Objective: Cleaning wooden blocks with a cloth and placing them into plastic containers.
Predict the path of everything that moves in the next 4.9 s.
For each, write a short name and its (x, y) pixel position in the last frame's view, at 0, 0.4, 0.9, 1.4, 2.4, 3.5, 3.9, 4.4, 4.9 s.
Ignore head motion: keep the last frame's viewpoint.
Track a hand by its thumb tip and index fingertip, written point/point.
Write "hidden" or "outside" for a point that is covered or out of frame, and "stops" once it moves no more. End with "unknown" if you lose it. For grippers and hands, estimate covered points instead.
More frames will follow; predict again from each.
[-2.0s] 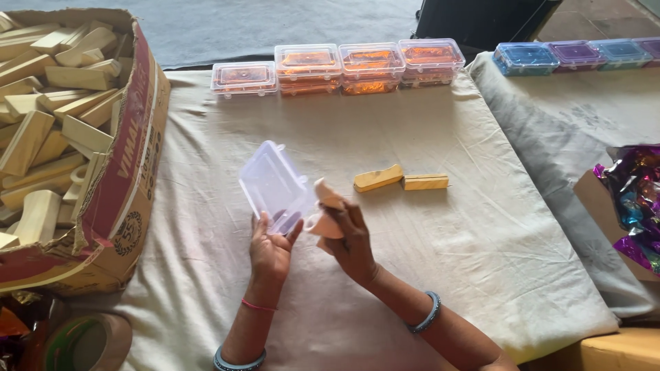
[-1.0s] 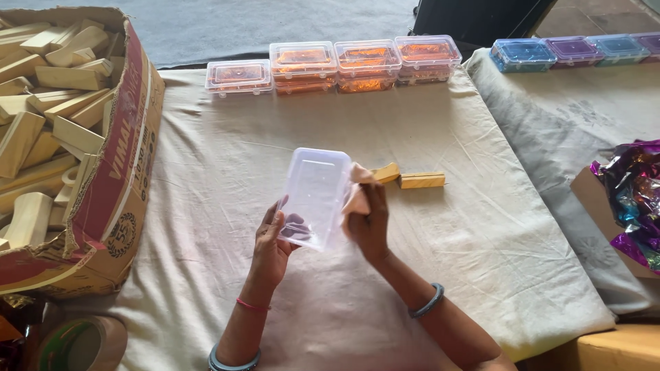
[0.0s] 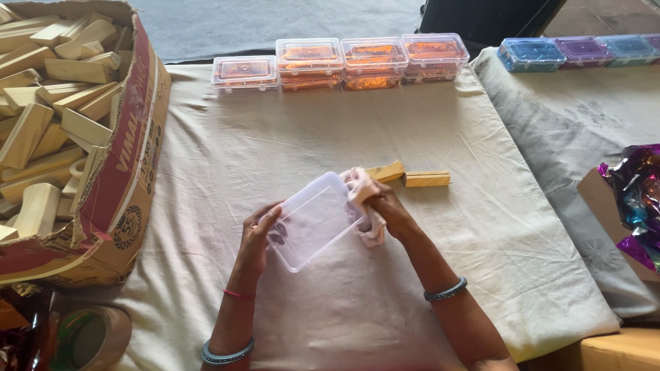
clear plastic hinged container: (315, 222) (305, 224) (292, 225) (293, 216) (318, 210) (320, 210) (321, 213) (319, 214) (311, 207)
pale pink cloth: (364, 201) (353, 204) (330, 220) (338, 211) (375, 188) (349, 147) (279, 185) (310, 156) (328, 157)
left hand: (281, 211)/(290, 204) (260, 198)/(254, 183) (253, 196)/(262, 184) (242, 204)/(238, 175) (299, 254)/(271, 181) (280, 196)/(288, 185) (271, 199)/(283, 181) (274, 200)/(286, 179) (263, 198)/(273, 175)
right hand: (361, 193)/(353, 182) (352, 220)/(342, 188) (337, 255)/(317, 203) (330, 234)/(327, 195) (361, 189)/(368, 177) (330, 171)/(347, 144) (287, 207)/(274, 179) (308, 178)/(305, 156) (334, 174)/(325, 167)

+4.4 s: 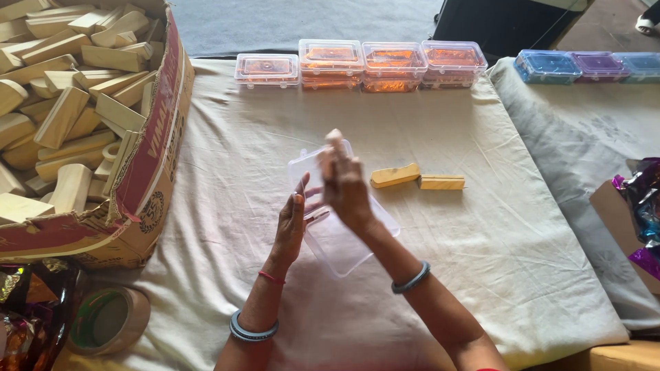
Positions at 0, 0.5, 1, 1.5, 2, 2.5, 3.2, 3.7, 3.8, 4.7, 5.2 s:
clear plastic hinged container: (338, 211) (331, 204) (329, 204) (317, 203) (340, 194) (334, 192) (343, 184) (355, 193) (359, 196) (317, 177) (317, 183)
pale pink cloth: (332, 155) (349, 156) (360, 186) (351, 198) (350, 201) (341, 205) (325, 260) (333, 241) (339, 241) (393, 243) (460, 232)
left hand: (297, 196)/(307, 176) (287, 193)/(295, 172) (290, 194)/(296, 171) (299, 195)/(296, 185) (314, 200)/(319, 184) (302, 198)/(310, 191) (312, 205)/(316, 199) (315, 209)/(322, 192) (323, 212)/(330, 192) (287, 193)/(296, 183) (279, 189)/(297, 187)
right hand: (329, 176)/(328, 155) (355, 174)/(346, 166) (367, 191)/(358, 173) (352, 216)/(353, 192) (346, 213)/(347, 194) (334, 218)/(327, 214) (322, 238)/(315, 227) (336, 239)/(333, 232) (354, 221)/(353, 213) (399, 247)/(387, 247) (376, 210)/(380, 197)

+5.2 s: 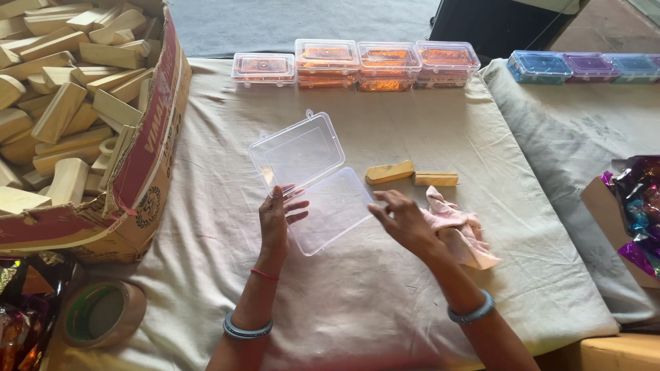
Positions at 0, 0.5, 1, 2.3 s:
clear plastic hinged container: (312, 182) (319, 164) (319, 163) (318, 138)
wooden block with curved edge: (389, 172) (389, 172) (388, 174) (398, 160)
left hand: (275, 187)/(293, 186) (292, 191)/(277, 178) (305, 203)/(285, 179) (297, 199)/(278, 178)
right hand: (371, 208)/(376, 196) (359, 183)/(360, 190) (398, 181)/(391, 162) (340, 178)/(347, 176)

